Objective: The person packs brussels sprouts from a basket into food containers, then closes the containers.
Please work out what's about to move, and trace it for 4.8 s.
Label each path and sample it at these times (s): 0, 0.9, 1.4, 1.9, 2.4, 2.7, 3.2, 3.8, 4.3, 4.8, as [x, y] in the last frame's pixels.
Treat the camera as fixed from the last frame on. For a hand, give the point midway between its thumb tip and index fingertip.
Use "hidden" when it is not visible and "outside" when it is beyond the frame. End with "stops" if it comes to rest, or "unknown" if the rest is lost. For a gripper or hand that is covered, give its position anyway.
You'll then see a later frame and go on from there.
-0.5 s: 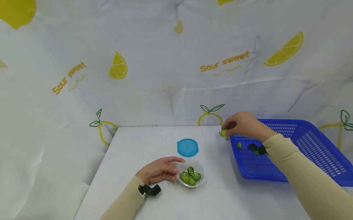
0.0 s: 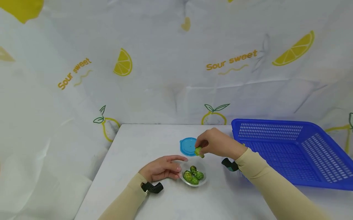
pale green brussels sprout: [199, 152] [190, 167] stops
right hand: [202, 152] [193, 168] [193, 163] [216, 148] [243, 138] [248, 138] [248, 145] [246, 147] [247, 148] [252, 147]

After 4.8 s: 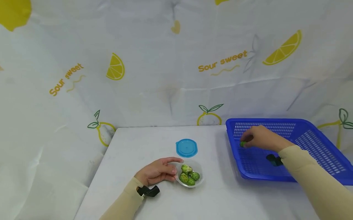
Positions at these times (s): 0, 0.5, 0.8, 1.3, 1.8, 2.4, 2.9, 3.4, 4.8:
small green brussels sprout: [243, 144] [237, 142] [218, 146] [194, 162] [190, 170] [190, 172] stops
left hand: [183, 167] [183, 167] [183, 167] [183, 166] [184, 166] [184, 167] [183, 167] [183, 165] [181, 146]
right hand: [247, 146] [240, 145] [220, 148] [198, 164] [193, 172] [194, 175] [194, 170] [200, 149] [202, 145]

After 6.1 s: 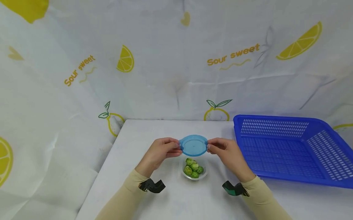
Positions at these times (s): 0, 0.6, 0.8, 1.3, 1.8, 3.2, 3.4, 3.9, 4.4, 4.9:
round blue lid: [194, 145] [194, 154] [195, 156] [194, 162] [195, 164] [192, 155] stops
clear round food container: [194, 167] [194, 167] [194, 167] [194, 167] [194, 167] [193, 158] stops
left hand: [183, 145] [186, 149] [186, 151] [187, 155] [187, 158] [186, 152] stops
right hand: [212, 145] [210, 147] [210, 149] [209, 155] [209, 158] [206, 150] [208, 152] stops

